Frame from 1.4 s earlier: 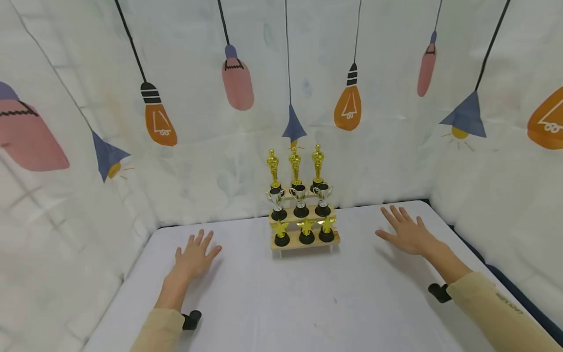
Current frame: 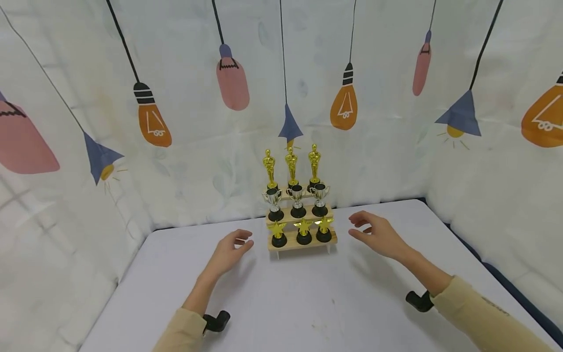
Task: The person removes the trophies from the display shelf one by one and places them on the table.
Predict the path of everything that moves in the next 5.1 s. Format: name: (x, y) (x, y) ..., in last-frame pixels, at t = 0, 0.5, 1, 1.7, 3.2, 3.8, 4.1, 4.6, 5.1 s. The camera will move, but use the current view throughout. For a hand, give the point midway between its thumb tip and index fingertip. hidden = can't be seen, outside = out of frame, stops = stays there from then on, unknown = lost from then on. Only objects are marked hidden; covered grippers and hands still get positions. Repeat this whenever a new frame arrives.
gold star trophy with black base: (324, 230) (324, 230) (324, 230) (323, 230) (321, 235) (305, 254) (297, 262) (288, 269) (286, 269)
left hand: (242, 241) (255, 243) (258, 242) stops
right hand: (342, 229) (332, 232) (323, 234) (317, 235) (313, 238) (295, 258) (287, 265) (278, 275) (276, 276)

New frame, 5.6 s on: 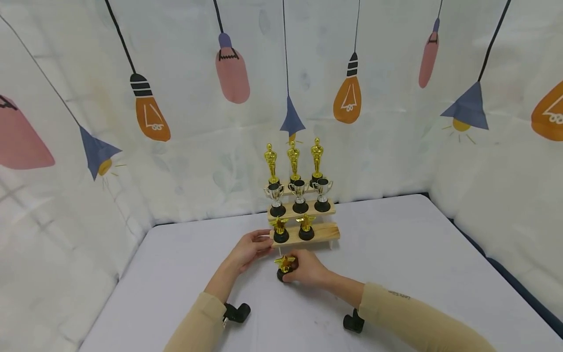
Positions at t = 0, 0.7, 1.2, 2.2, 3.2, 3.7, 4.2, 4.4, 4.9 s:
right hand: (275, 273) (274, 269) (275, 268) (299, 239) (300, 232) (298, 234) (300, 235) (301, 237) (301, 243)

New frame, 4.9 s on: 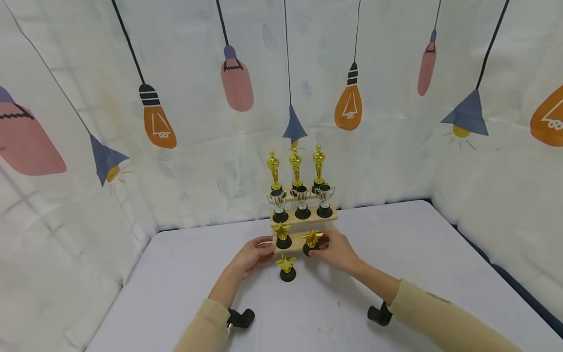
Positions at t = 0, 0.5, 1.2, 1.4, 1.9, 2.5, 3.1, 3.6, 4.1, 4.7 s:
gold star trophy with black base: (311, 243) (312, 257) (311, 266) stops
right hand: (304, 248) (304, 264) (301, 268) (300, 271) (298, 265) (303, 269) (310, 264) (306, 246) (288, 241) (276, 242)

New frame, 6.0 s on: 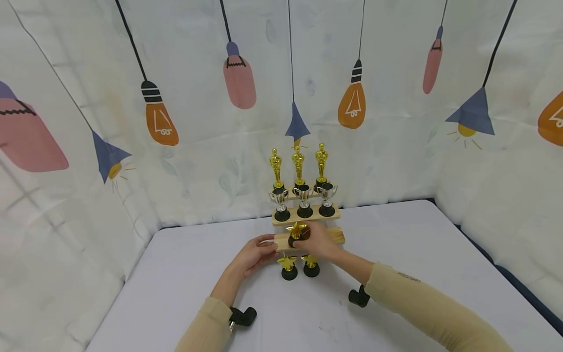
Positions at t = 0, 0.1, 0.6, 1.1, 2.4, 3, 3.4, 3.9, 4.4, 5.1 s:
gold star trophy with black base: (296, 234) (300, 234) (317, 232) (330, 239) (335, 259) stops
right hand: (286, 237) (289, 236) (307, 236) (321, 245) (326, 265) (338, 240) (327, 213) (319, 207) (320, 207) (323, 213)

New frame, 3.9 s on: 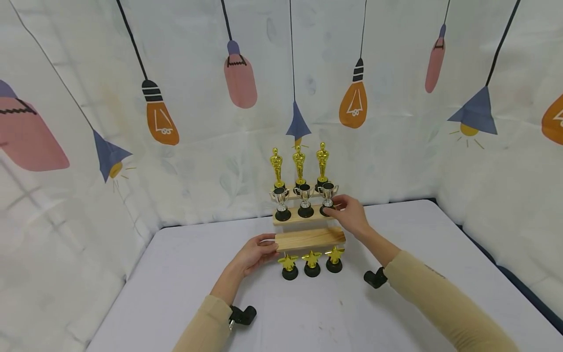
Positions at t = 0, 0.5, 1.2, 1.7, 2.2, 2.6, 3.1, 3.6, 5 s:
silver cup trophy with black base: (327, 200) (328, 201) (332, 206) (326, 217) (314, 234) (306, 252) (300, 267) (292, 278) (290, 281)
right hand: (320, 206) (321, 207) (324, 213) (318, 224) (306, 243) (298, 262) (290, 277) (282, 289) (286, 289)

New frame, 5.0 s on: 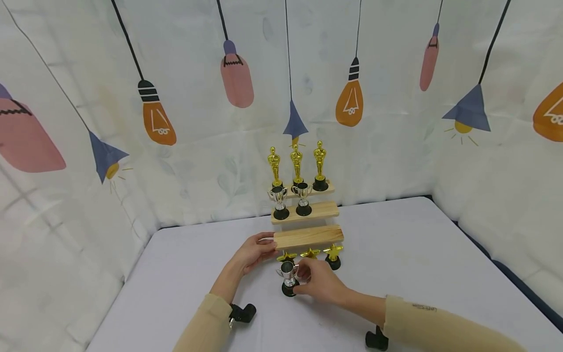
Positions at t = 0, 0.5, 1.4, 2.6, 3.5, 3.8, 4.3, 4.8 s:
silver cup trophy with black base: (303, 200) (303, 200) (303, 200) (303, 200) (303, 203) (305, 206) (308, 217) (314, 233)
right hand: (285, 287) (298, 276) (300, 233) (295, 204) (295, 207) (296, 212) (300, 224) (306, 242)

